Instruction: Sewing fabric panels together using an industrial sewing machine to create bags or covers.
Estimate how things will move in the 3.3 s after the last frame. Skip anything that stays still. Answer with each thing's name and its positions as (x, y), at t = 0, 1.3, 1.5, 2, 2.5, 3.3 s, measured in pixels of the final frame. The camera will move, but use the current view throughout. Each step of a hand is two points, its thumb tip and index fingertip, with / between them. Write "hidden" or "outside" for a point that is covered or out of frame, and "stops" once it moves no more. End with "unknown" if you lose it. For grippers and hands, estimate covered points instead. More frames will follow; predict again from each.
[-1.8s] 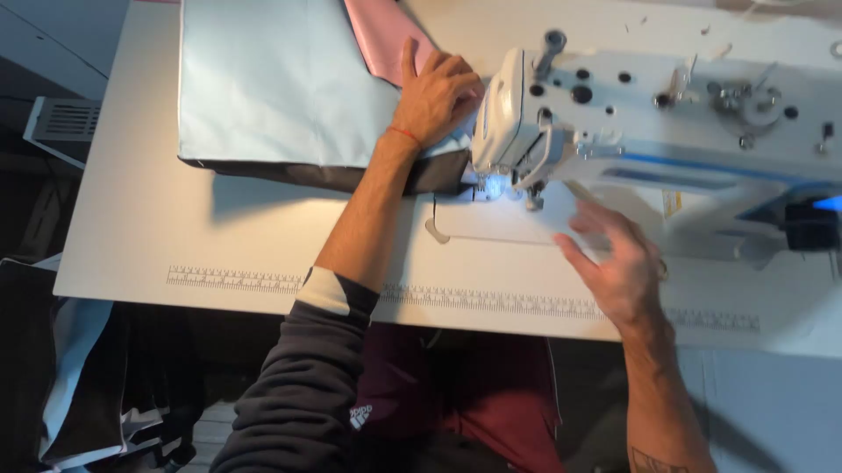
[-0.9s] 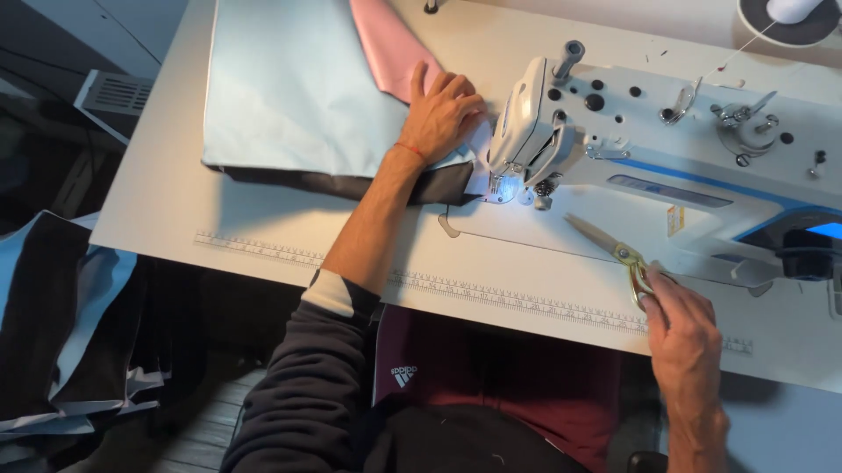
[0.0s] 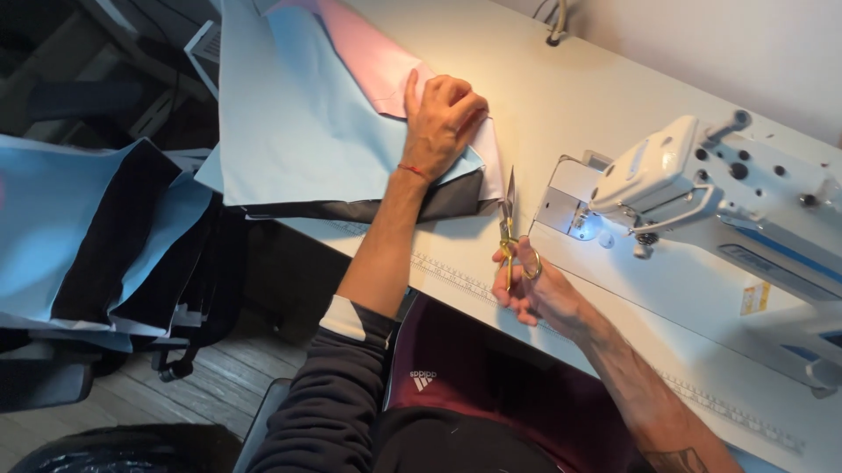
light blue, pink and black sewn bag: (345, 118) (358, 228) (366, 199) (365, 263) (196, 184) outside
gold-handled scissors: (509, 234) (543, 448) (543, 448) (543, 448) hidden hidden
left hand: (484, 117)/(482, 110) (256, 328)/(214, 297) (264, 301)/(248, 312) outside/(211, 437) (54, 441)/(22, 428) (2, 467)/(2, 466)
right hand: (530, 238)/(495, 260) (444, 242)/(456, 217) (439, 201)/(456, 193) (501, 247)/(502, 259) (333, 115)/(325, 108) (202, 295)/(172, 272)

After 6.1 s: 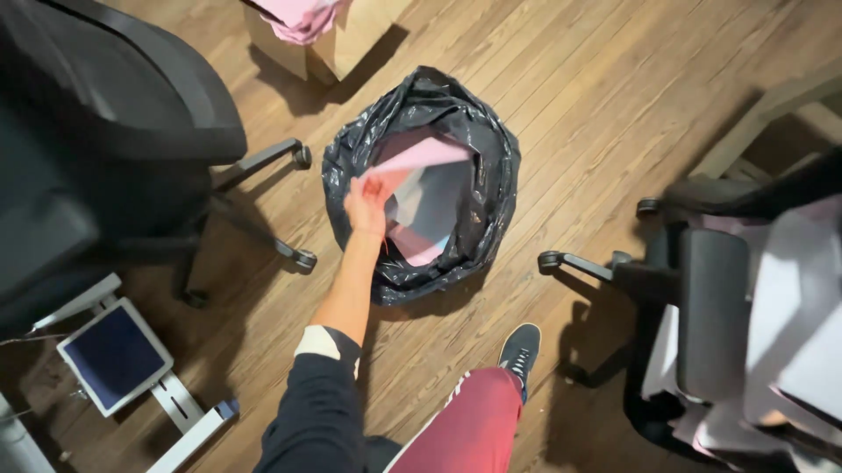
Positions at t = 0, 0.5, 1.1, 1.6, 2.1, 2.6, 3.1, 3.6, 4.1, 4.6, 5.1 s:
pink, white, blue and black fabric bag panels: (418, 194) (119, 406) hidden hidden hidden hidden hidden hidden hidden hidden hidden
left hand: (355, 178)/(370, 178) (107, 58)/(209, 38) unknown

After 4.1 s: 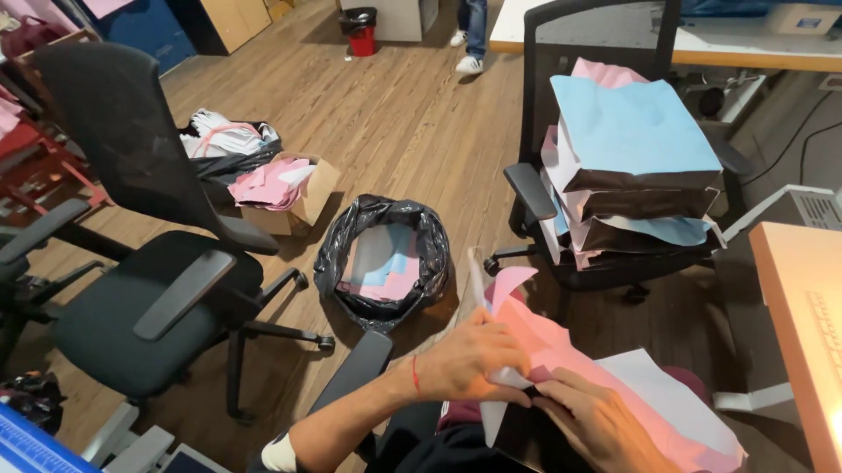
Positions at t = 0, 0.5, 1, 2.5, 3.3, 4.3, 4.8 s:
pink, white, blue and black fabric bag panels: (585, 388) (557, 371) (544, 368) (558, 378) (554, 378) (565, 383) (569, 382)
left hand: (522, 405)/(522, 374) (483, 374)/(477, 353) (464, 359)/(462, 338) (447, 324)/(445, 307) (445, 330)/(448, 320) (468, 357)/(473, 356) (466, 334)/(467, 332)
right hand: (540, 408)/(537, 390) (604, 418)/(582, 409) (609, 442)/(603, 426) (780, 461)/(763, 444) outside/(661, 461) (703, 462)/(679, 441) (711, 441)/(697, 432)

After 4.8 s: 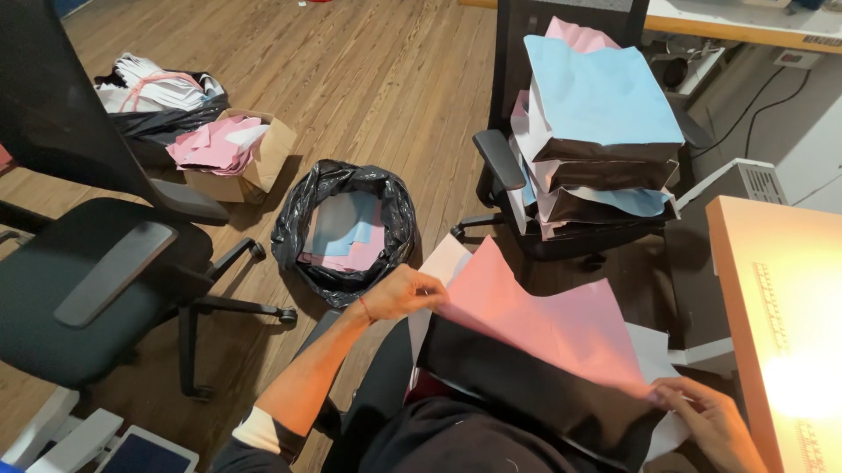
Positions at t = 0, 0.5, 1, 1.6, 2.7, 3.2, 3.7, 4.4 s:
gold-handled scissors: hidden hidden hidden hidden hidden hidden outside (628, 437)
pink, white, blue and black fabric bag panels: (542, 348) (541, 346) (527, 353) (519, 346) (542, 353) (559, 378) (561, 383) (559, 374)
left hand: (443, 306)/(445, 304) (435, 331)/(432, 328) (437, 322)/(429, 318) (556, 408)/(559, 366) (587, 372)/(587, 353) (581, 401)/(574, 387) (591, 394)/(592, 375) (598, 389)/(602, 384)
right hand: (667, 395)/(654, 388) (647, 419)/(645, 423) (655, 413)/(654, 416) (644, 414)/(640, 417) unknown

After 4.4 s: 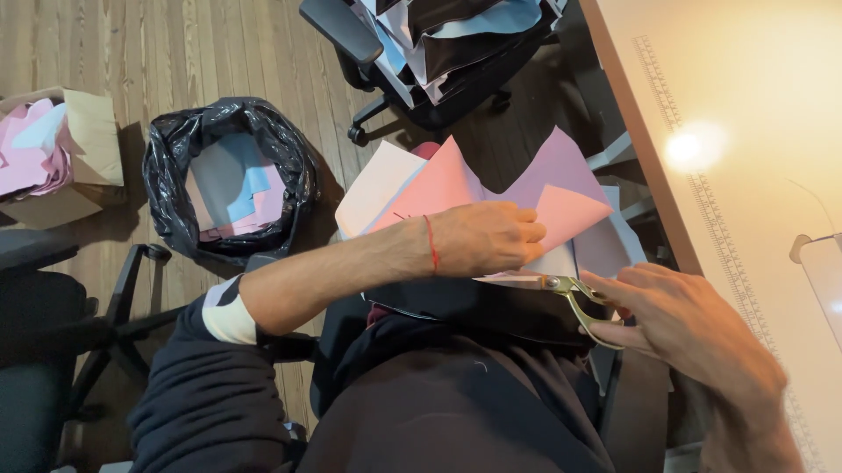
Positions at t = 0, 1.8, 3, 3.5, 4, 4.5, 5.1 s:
gold-handled scissors: (555, 285) hidden (743, 245) stops
pink, white, blue and black fabric bag panels: (497, 236) (494, 237) (492, 250) (484, 259) (498, 237) (477, 225) (452, 222)
left hand: (515, 258)/(516, 251) (218, 285)/(206, 285) (387, 284)/(393, 277) (381, 300)/(367, 305) (386, 302)/(383, 284) (359, 266)/(369, 235) (326, 260)/(326, 241)

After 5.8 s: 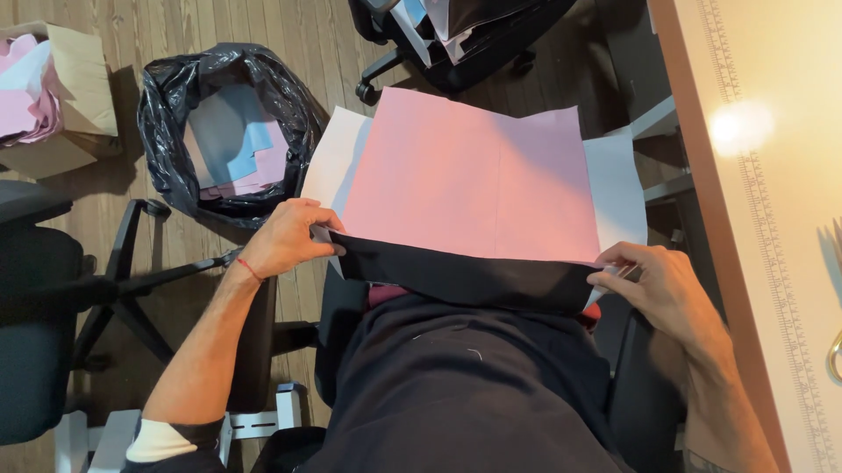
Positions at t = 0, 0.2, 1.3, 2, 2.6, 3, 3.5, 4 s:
pink, white, blue and black fabric bag panels: (471, 204) (473, 205) (506, 215) (519, 216) (524, 201) (518, 207) (506, 207) (515, 210)
left hand: (336, 252)/(336, 233) (336, 251)/(333, 230) (426, 258)/(434, 222) (428, 256)/(417, 232) (421, 231)/(400, 224) (426, 261)/(415, 240) (416, 247)/(418, 205) (425, 262)/(409, 233)
right hand: (594, 282)/(605, 270) (599, 283)/(605, 271) (465, 257)/(472, 238) (494, 256)/(498, 234) (487, 261)/(479, 243) (472, 262)/(484, 253) (473, 259)/(480, 247) (447, 255)/(453, 246)

